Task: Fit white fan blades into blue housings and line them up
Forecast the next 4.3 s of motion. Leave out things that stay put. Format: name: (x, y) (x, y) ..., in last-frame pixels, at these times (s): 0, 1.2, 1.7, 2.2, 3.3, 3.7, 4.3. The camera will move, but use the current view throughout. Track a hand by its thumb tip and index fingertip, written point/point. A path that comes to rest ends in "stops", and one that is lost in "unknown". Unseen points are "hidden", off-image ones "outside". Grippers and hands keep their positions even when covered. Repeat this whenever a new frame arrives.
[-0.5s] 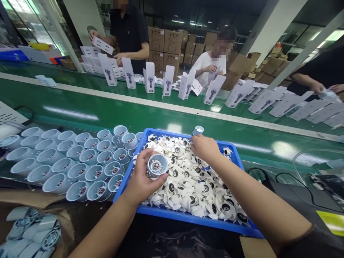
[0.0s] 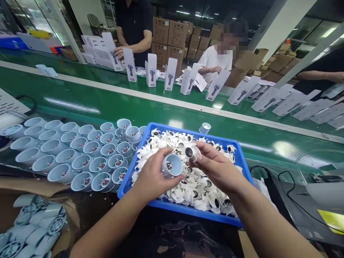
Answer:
light blue fan housing: (173, 166) (171, 119) (187, 124) stops
light blue fan housing: hidden hidden (129, 127) (170, 139) (223, 195) (164, 162) (166, 166)
white cylindrical dispenser: (328, 193) (328, 193) (328, 193) outside outside outside hidden
left hand: (180, 174)/(174, 152) (173, 126)/(173, 112) (128, 132)/(129, 121) (135, 142)/(133, 114) (223, 214)/(226, 171) (172, 165)/(161, 150) (174, 175)/(171, 154)
right hand: (194, 152)/(186, 148) outside/(242, 237) unknown

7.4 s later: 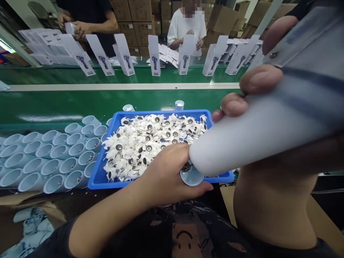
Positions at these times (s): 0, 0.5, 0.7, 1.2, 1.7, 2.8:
light blue fan housing: (191, 173) (189, 174) (140, 155) (109, 149) (111, 150) (119, 157)
left hand: (209, 182)/(200, 166) (200, 196)/(200, 150) (156, 160)/(150, 135) (129, 150)/(109, 139) (129, 157)/(116, 135) (140, 163)/(133, 144)

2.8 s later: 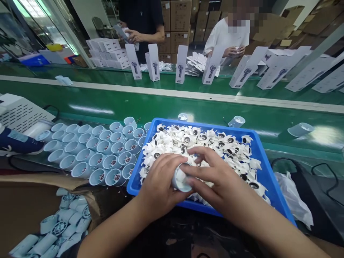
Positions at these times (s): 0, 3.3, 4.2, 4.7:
light blue fan housing: (182, 178) (196, 116) stops
light blue fan housing: hidden (169, 159) (164, 168) (175, 189)
left hand: (193, 185)/(191, 163) (181, 166)/(172, 147) (180, 172)/(170, 154) (183, 183)/(184, 169)

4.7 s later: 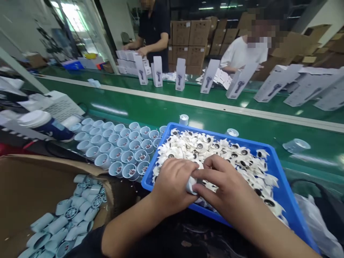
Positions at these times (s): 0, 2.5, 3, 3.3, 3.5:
light blue fan housing: (191, 185) (168, 118) stops
light blue fan housing: hidden (276, 220) (230, 193) (181, 158) (182, 161)
left hand: (197, 182)/(199, 169) (303, 244)/(288, 215) (239, 213)/(240, 169) (192, 162)/(185, 145) (195, 166)/(188, 151)

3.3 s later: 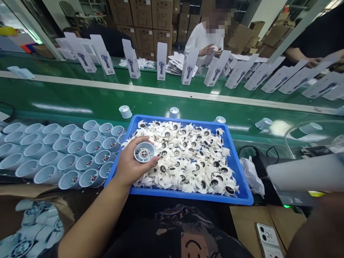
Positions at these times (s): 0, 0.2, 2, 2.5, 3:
light blue fan housing: (144, 153) (146, 155) (149, 157) (160, 164) (163, 177)
white fan blade: hidden hidden hidden (187, 153) (167, 176)
left hand: (156, 154)/(148, 138) (159, 158)/(152, 143) (156, 162)/(151, 145) (167, 174)/(163, 151) (171, 177)/(170, 161)

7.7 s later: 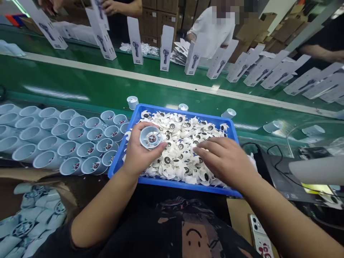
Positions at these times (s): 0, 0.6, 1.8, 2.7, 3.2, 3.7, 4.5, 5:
light blue fan housing: (150, 138) (168, 146) hidden (111, 94) stops
light blue fan housing: hidden hidden hidden (91, 80) (164, 111) (233, 173) (219, 169) (160, 124)
white cylindrical dispenser: (320, 171) (320, 171) (320, 171) (320, 171) (337, 177) outside (328, 137) (321, 160)
left hand: (168, 142)/(155, 126) (174, 154)/(172, 135) unknown

